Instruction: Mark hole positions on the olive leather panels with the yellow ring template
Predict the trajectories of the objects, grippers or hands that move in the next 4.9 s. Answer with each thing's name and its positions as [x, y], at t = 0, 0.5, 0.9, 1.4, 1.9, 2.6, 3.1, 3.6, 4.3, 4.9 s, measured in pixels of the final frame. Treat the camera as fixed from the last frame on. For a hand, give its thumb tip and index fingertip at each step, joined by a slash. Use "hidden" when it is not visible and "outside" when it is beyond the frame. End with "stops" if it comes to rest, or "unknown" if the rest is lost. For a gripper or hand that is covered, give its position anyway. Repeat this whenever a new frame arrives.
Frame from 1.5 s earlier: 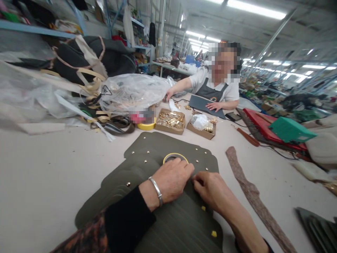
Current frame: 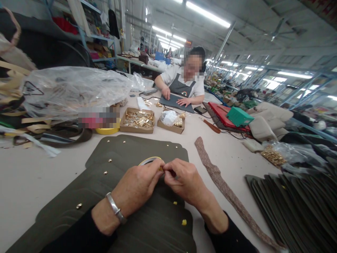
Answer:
yellow tape ring: [151, 166] [148, 165] [148, 166] [148, 166] [148, 166] [149, 168] [144, 171] [147, 165] [150, 157] [147, 159]
left hand: [159, 172]/[162, 173] [161, 174]/[162, 178] [160, 179]/[161, 183] [159, 179]/[160, 184] [159, 180]/[161, 185] [159, 184]/[162, 185] [158, 188]/[161, 187] [159, 162]/[163, 163] [158, 169]/[166, 156] [158, 169]/[160, 174]
right hand: [171, 171]/[165, 173] [181, 168]/[176, 166] [179, 167]/[175, 164] [179, 168]/[177, 171] [182, 163]/[180, 161] [176, 165]/[172, 163] [166, 172]/[156, 169] [176, 156]/[173, 153] [170, 167]/[165, 170] [169, 160]/[169, 163]

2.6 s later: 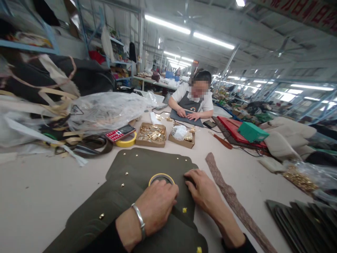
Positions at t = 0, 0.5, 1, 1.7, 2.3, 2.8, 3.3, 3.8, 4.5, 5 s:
yellow tape ring: [162, 183] [157, 185] [160, 180] [164, 172] [161, 174] [156, 174] [158, 174] stops
olive leather panel: [154, 167] [154, 167] [154, 167] [154, 167] [154, 167] [154, 167] [154, 167] [153, 165] [166, 167] [165, 166]
left hand: [171, 200]/[174, 202] [171, 205]/[174, 204] [173, 177]/[177, 179] [171, 184]/[179, 172] [172, 184]/[173, 190] [166, 185]/[168, 190] [166, 186]/[169, 191] [169, 185]/[171, 190] [169, 180]/[172, 185] [167, 180]/[173, 164]
right hand: [188, 182]/[183, 179] [178, 188]/[168, 184] [188, 172]/[185, 168] [183, 183]/[178, 186] [181, 176]/[181, 179] [180, 173]/[180, 178] [183, 168]/[182, 164] [179, 172]/[176, 174] [184, 185]/[179, 188] [178, 180]/[170, 177]

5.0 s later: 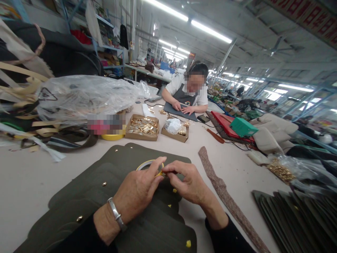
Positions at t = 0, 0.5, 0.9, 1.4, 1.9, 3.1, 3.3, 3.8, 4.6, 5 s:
yellow tape ring: [150, 168] [151, 168] [147, 167] [146, 171] [146, 172] [142, 167] [142, 170] [154, 169] [151, 170] [146, 168]
olive leather panel: [157, 161] [157, 161] [157, 161] [157, 161] [157, 163] [153, 169] [153, 167] [155, 165] stops
left hand: [159, 176]/[165, 159] [160, 177]/[165, 170] [159, 173]/[159, 179] [158, 182]/[159, 187] [158, 184]/[160, 189] [154, 177]/[156, 182] [154, 181]/[155, 187] [161, 179]/[165, 179] [160, 180]/[166, 168] [159, 176]/[159, 181]
right hand: [171, 175]/[162, 173] [169, 175]/[165, 177] [168, 172]/[165, 174] [178, 166]/[178, 170] [178, 166]/[176, 161] [178, 176]/[171, 169] [187, 178]/[180, 166] [180, 166]/[175, 163] [170, 178]/[165, 179] [168, 177]/[164, 178]

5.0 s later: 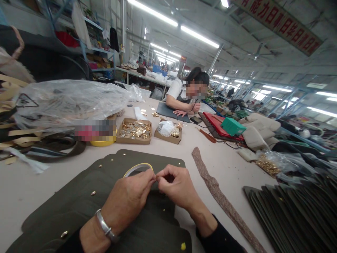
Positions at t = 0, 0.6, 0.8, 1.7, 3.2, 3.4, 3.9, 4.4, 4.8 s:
yellow tape ring: [138, 173] [145, 173] [144, 176] [143, 177] [149, 177] [149, 177] [145, 174] [140, 175] [138, 175]
left hand: [151, 180]/[152, 186] [154, 186]/[159, 187] [154, 187]/[158, 190] [153, 187]/[157, 190] [158, 186]/[165, 169] [157, 187]/[164, 175] [156, 182]/[158, 189] [151, 185]/[154, 190] [151, 184]/[154, 190]
right hand: [161, 180]/[157, 182] [178, 173]/[176, 171] [177, 170]/[176, 169] [179, 183]/[176, 177] [167, 187]/[161, 186] [168, 185]/[162, 187] [169, 173]/[168, 175] [175, 167]/[173, 169] [174, 166]/[172, 166]

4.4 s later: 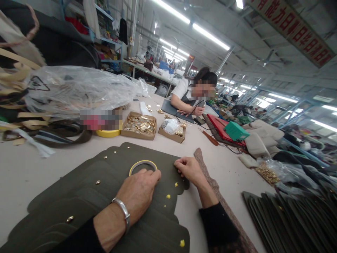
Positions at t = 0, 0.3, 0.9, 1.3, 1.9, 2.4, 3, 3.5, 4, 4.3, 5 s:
yellow tape ring: [143, 169] [142, 169] [151, 174] [145, 172] [153, 174] [150, 174] [144, 172] [149, 173] stops
left hand: [154, 180]/[156, 186] [154, 180]/[156, 186] [157, 198]/[157, 196] [159, 183]/[165, 182] [162, 182]/[168, 168] [160, 182]/[161, 189] [157, 183]/[157, 188] [160, 186]/[160, 193] [159, 184]/[159, 190] stops

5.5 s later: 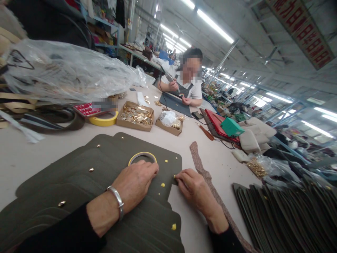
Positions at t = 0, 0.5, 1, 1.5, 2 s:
yellow tape ring: [143, 161] [151, 166] [151, 166] [147, 165] [142, 156]
left hand: [153, 173]/[154, 179] [159, 177]/[164, 180] [158, 175]/[166, 161] [157, 175]/[160, 178] [155, 165]/[156, 171]
right hand: [180, 180]/[176, 182] [178, 175]/[177, 183] [168, 176]/[163, 173] [169, 175]/[165, 179] [163, 166]/[162, 169]

